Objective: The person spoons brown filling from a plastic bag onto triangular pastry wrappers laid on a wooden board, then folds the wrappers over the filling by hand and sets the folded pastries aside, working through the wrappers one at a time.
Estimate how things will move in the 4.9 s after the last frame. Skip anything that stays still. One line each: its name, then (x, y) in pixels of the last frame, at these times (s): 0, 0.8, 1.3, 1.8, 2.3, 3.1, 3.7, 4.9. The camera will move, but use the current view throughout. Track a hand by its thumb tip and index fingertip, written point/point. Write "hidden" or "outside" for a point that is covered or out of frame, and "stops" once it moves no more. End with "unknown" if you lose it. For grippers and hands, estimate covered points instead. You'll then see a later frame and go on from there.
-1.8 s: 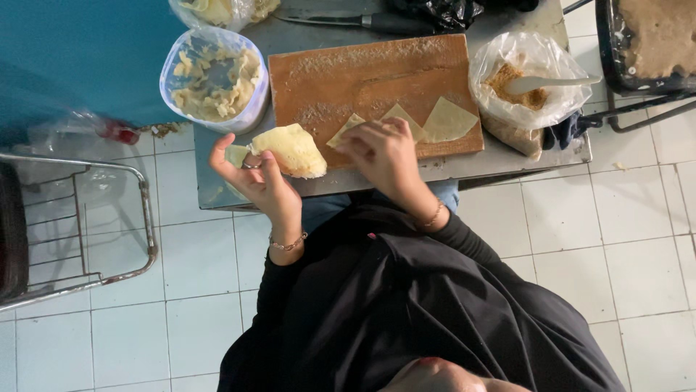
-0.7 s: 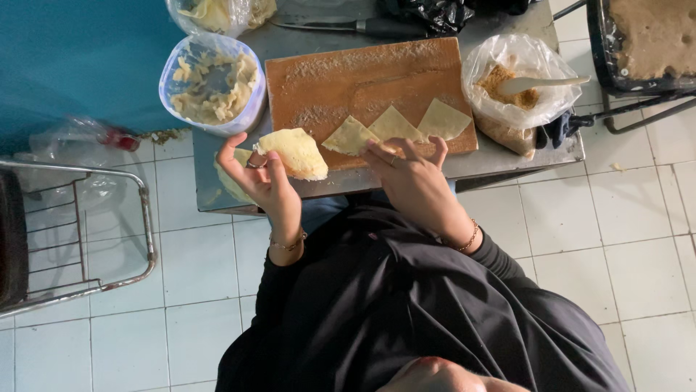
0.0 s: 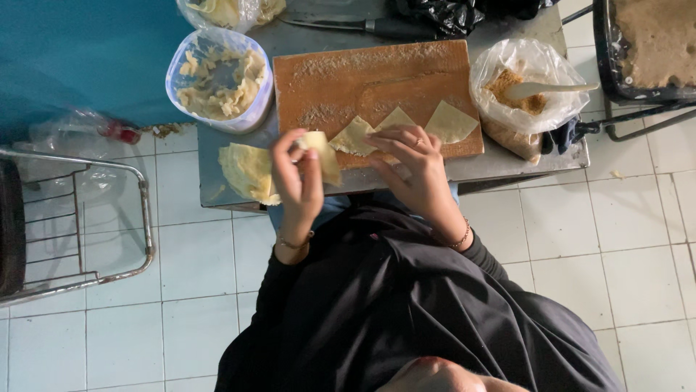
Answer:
thin stack of pastry wrappers: (321, 156) (358, 166) (359, 163) (317, 172) (250, 167) (267, 156) (352, 163) (325, 150)
triangular pastry wrapper: hidden hidden hidden (376, 139) (317, 118) (304, 139) stops
left hand: (311, 151)/(298, 130) (351, 163)/(362, 140) (351, 162)/(343, 131) (294, 166)/(266, 134) (222, 158)/(200, 141) (254, 151)/(231, 133) (356, 168)/(343, 143) (312, 158)/(288, 135)
right hand: (368, 167)/(365, 143) (363, 181)/(362, 157) (384, 155)/(380, 148) (398, 135)/(394, 141) (331, 137)/(323, 126) (344, 141)/(336, 134) (363, 173)/(366, 156) (482, 87)/(473, 88)

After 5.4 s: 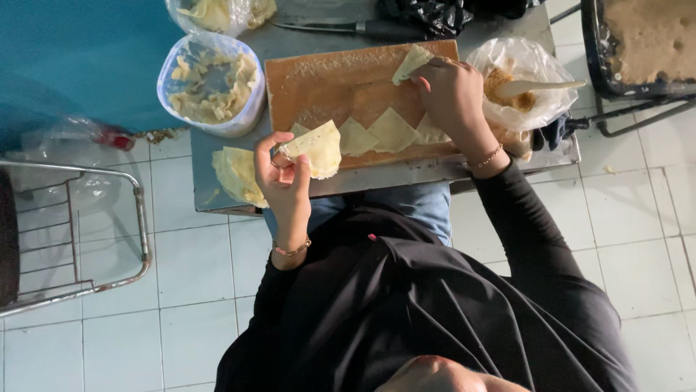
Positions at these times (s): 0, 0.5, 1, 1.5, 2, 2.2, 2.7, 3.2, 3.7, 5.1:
thin stack of pastry wrappers: (315, 149) (336, 148) (359, 147) (356, 156) (339, 152) (325, 146) (305, 136) (309, 136) (309, 136) (310, 93)
triangular pastry wrapper: hidden hidden hidden hidden (396, 136) (443, 109) (368, 68) (365, 71) (374, 77) (374, 77)
left hand: (307, 156)/(286, 136) (331, 162)/(319, 141) (359, 163)/(335, 133) (344, 162)/(340, 153) (317, 154)/(314, 143) (307, 149)/(300, 142) (290, 143)/(285, 146) (293, 144)/(288, 145) (294, 145)/(289, 147) (254, 146)/(237, 135)
right hand: (413, 81)/(416, 76) (363, 171)/(367, 137) (369, 162)/(367, 160) (377, 160)/(378, 158) (429, 122)/(421, 123) (473, 94)/(466, 95) (376, 88)/(379, 83) (369, 92)/(372, 88) (427, 53)/(424, 49) (317, 84)/(316, 78)

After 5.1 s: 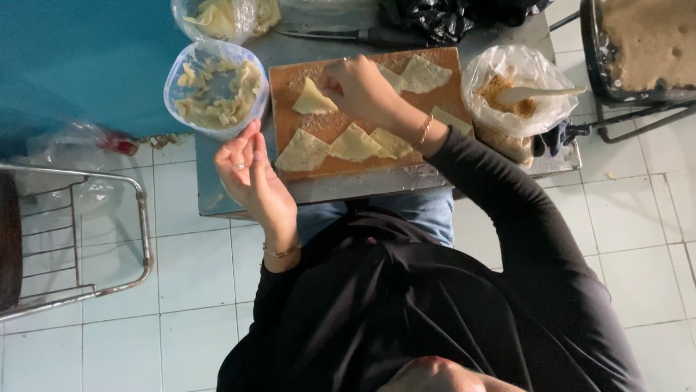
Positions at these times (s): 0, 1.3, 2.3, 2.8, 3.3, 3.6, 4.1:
thin stack of pastry wrappers: (313, 99) (328, 97) stops
ragged stack of pastry wrappers: (246, 179) (246, 179) (246, 179) (256, 184) (256, 191) (251, 186) (355, 183)
left hand: (257, 150)/(240, 140) (254, 151)/(239, 143) (257, 178)/(242, 152) (250, 174)/(241, 169) (248, 183)/(246, 174) (255, 201)/(244, 161) (308, 187)/(333, 155)
right hand: (320, 90)/(319, 84) (353, 96)/(348, 97) (379, 140)/(376, 130) (395, 150)/(392, 141) (272, 183)/(260, 158) (284, 205)/(278, 194) (370, 170)/(369, 158)

